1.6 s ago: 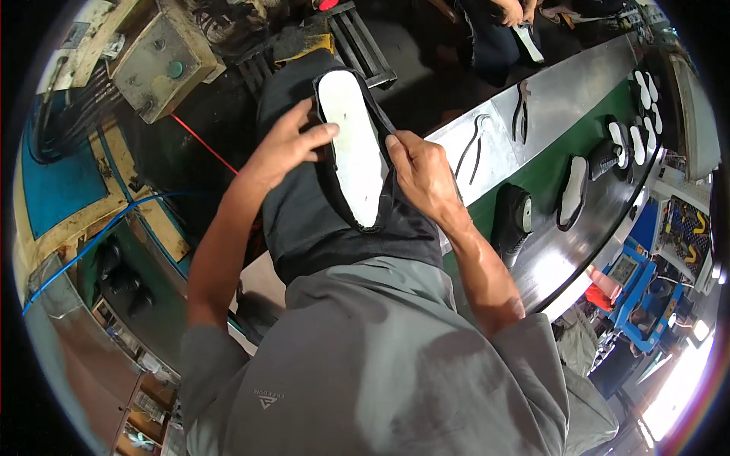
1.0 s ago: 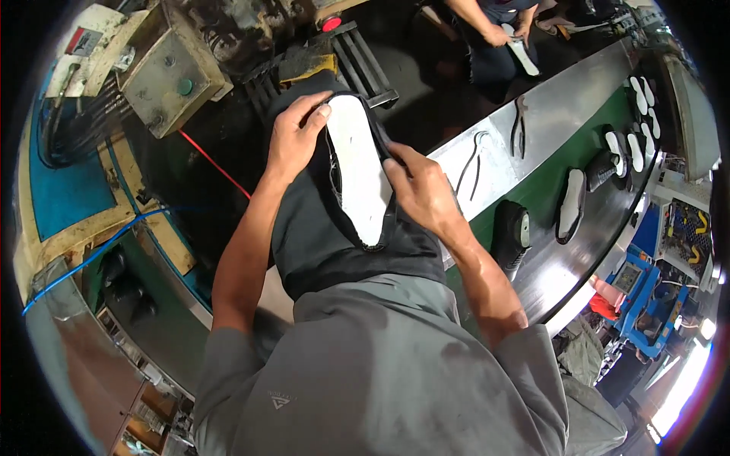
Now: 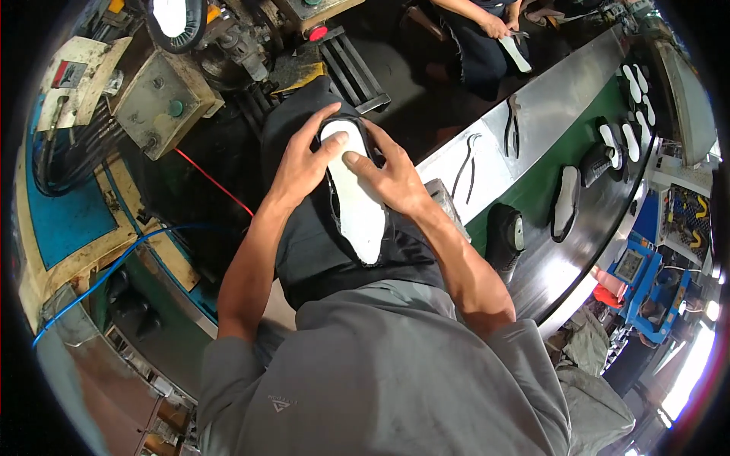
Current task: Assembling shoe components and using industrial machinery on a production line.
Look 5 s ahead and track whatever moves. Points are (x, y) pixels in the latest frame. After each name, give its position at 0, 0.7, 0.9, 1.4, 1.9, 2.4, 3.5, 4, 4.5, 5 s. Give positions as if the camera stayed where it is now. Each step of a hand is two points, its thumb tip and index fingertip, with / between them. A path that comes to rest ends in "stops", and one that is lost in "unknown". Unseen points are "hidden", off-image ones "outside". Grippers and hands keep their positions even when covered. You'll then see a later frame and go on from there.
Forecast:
black shoe with white insole: (355, 192) (360, 194) (357, 184) (360, 165) (365, 173) (352, 160) outside outside hidden hidden
black shoe with white insole: (175, 19) (175, 19) (175, 19) (175, 19) (175, 19) (175, 19) (143, 189) (188, 189) (202, 142) (194, 107)
left hand: (339, 132)/(339, 111) (346, 133)/(346, 114) (355, 199)/(336, 159) (333, 141)/(321, 118) (323, 115)/(330, 104) (312, 148)/(307, 115) (133, 231)/(159, 176) (169, 219)/(195, 180) (176, 163)/(201, 143) (171, 140)/(188, 110)
right hand: (345, 156)/(361, 125) (355, 162)/(372, 125) (380, 209)/(388, 172) (373, 239)/(352, 201) (374, 246)/(356, 215) (377, 237)/(355, 201) (183, 35)/(167, 1) (171, 49)/(157, 9) (140, 5)/outside outside

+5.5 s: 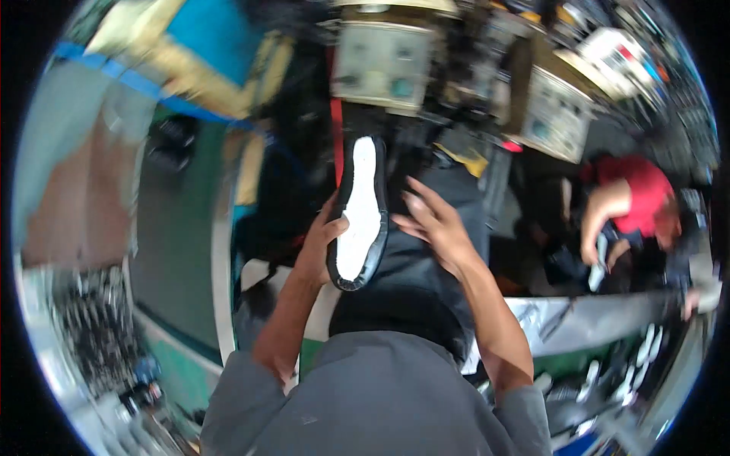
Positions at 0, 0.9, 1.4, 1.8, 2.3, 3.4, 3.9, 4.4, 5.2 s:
black shoe with white insole: (476, 390) (476, 390) (493, 390) (525, 350) (483, 317) (485, 314) (489, 268) (487, 280) (485, 272)
silver lasting pliers: (515, 329) (515, 329) (515, 329) (515, 329) (515, 329) (515, 329) (521, 323) (510, 330) (458, 303)
left hand: (344, 224)/(344, 194) (455, 228)/(464, 219) (485, 272)/(493, 264) (548, 307)/(561, 282) (498, 254)/(503, 245) (493, 260)/(504, 255) (445, 247)/(453, 229) (448, 276)/(444, 257) (438, 294)/(439, 259)
right hand: (415, 201)/(415, 184) (463, 417)/(472, 421) (490, 387)/(483, 382) (526, 330)/(508, 302) (486, 282)/(498, 269) (493, 289)/(496, 269) (510, 320)/(527, 322) (512, 331)/(506, 328) (458, 321)/(468, 317)

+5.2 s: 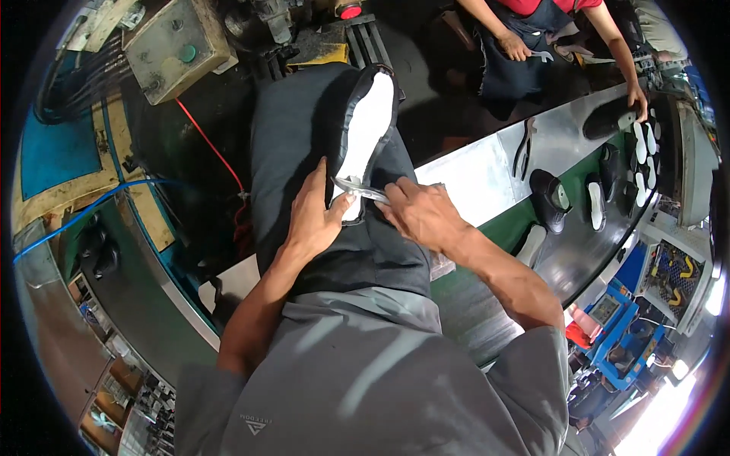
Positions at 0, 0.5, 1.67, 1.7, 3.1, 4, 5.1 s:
black shoe with white insole: hidden hidden hidden hidden hidden outside (167, 139)
black shoe with white insole: (365, 139) (371, 140) (366, 142) (367, 143) (364, 125) (397, 6) outside
silver lasting pliers: (367, 192) (382, 193) (440, 161) (446, 168) (464, 216) stops
left hand: (345, 197)/(321, 161) (341, 183)/(329, 155) (338, 202)/(329, 145) (333, 201)/(328, 142) (332, 75)/(335, 69) outside (175, 178)/(200, 143)
right hand: (385, 211)/(396, 199) (397, 211)/(409, 206) (434, 184)/(443, 179) (440, 191)/(451, 188) (374, 210)/(358, 168) (388, 116)/(388, 50) outside

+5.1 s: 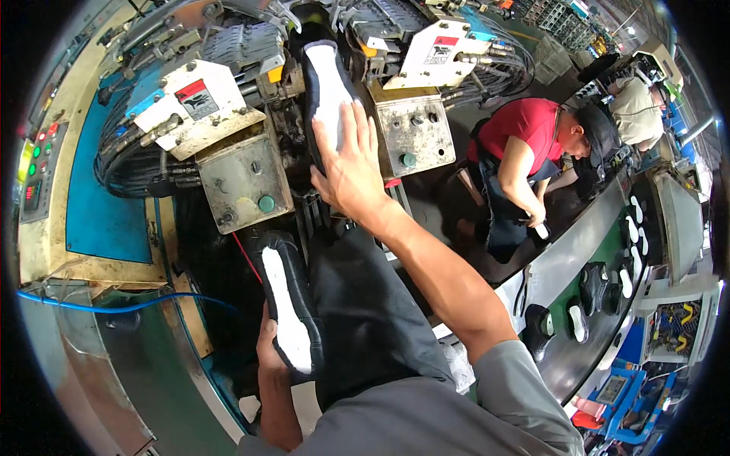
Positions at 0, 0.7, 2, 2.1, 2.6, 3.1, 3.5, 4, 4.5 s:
black shoe with white insole: (290, 308) (319, 249) hidden hidden hidden hidden hidden hidden hidden
black shoe with white insole: (328, 97) hidden hidden (326, 66) stops
black shoe with white insole: (524, 376) (524, 376) (524, 376) (524, 376) (524, 376) (524, 376) (494, 392) (502, 374) (532, 338)
left hand: (268, 324)/(282, 295) (308, 273)/(299, 236) (369, 303)/(374, 285) (413, 308)/(419, 292) (420, 312)/(423, 310) (296, 305)/(295, 316) (299, 304)/(298, 287) (369, 296)/(370, 279) (495, 315)/(488, 278)
right hand: (315, 167)/(317, 117) (287, 95)/(290, 54) (427, 298)/(410, 299) (445, 304)/(428, 302) (435, 316)/(420, 312) (474, 299)/(476, 284) (478, 406)/(497, 405) (482, 381)/(501, 384) (497, 346)/(500, 331)

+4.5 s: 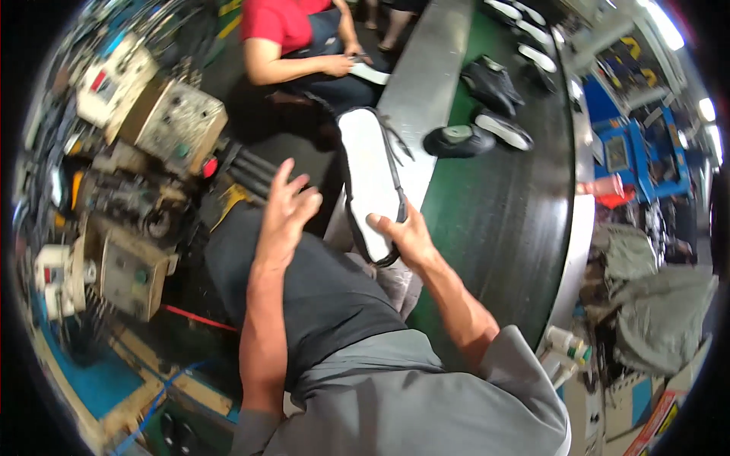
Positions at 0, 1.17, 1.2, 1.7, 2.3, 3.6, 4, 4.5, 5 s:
black shoe with white insole: (371, 185) (258, 289) (256, 289) (256, 295) (259, 295) (279, 274) (279, 265) (279, 258) (276, 264)
left hand: (312, 197)/(291, 166) (238, 265)/(217, 248) (233, 260)/(216, 244) (216, 259)/(214, 251) (224, 258)/(225, 236) (272, 265)/(252, 238) (289, 299)/(277, 265) (244, 232)/(241, 218) (238, 231)/(239, 221)
right hand: (373, 218)/(383, 196) (283, 259)/(298, 258) (276, 261)/(285, 254) (228, 245)/(234, 232) (240, 275)/(243, 235) (315, 280)/(318, 255) (325, 308)/(293, 273) (329, 309)/(298, 289) (325, 312)/(296, 297)

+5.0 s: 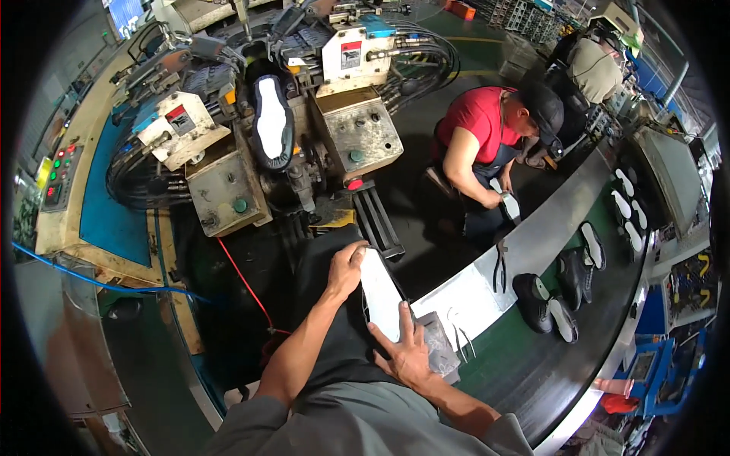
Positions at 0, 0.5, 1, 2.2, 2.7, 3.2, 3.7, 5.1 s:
black shoe with white insole: (270, 117) (270, 117) (270, 117) (230, 241) (260, 266) (283, 248) (276, 225) (233, 342)
black shoe with white insole: (382, 296) (381, 295) (380, 295) (279, 97) (273, 99) (266, 70) (260, 61) (255, 79)
left hand: (364, 251)/(368, 245) (359, 252)/(367, 245) (358, 281)/(356, 251) (211, 262)/(241, 243) (239, 275)/(259, 262) (263, 258)/(279, 245) (259, 231)/(274, 224) (228, 345)/(221, 342)
right hand: (379, 354)/(371, 329) (378, 357)/(370, 331) (387, 357)/(377, 328) (284, 153)/(277, 119) (271, 163)/(268, 125) (260, 113)/(261, 85) (249, 96)/(250, 78) (286, 322)/(281, 309)

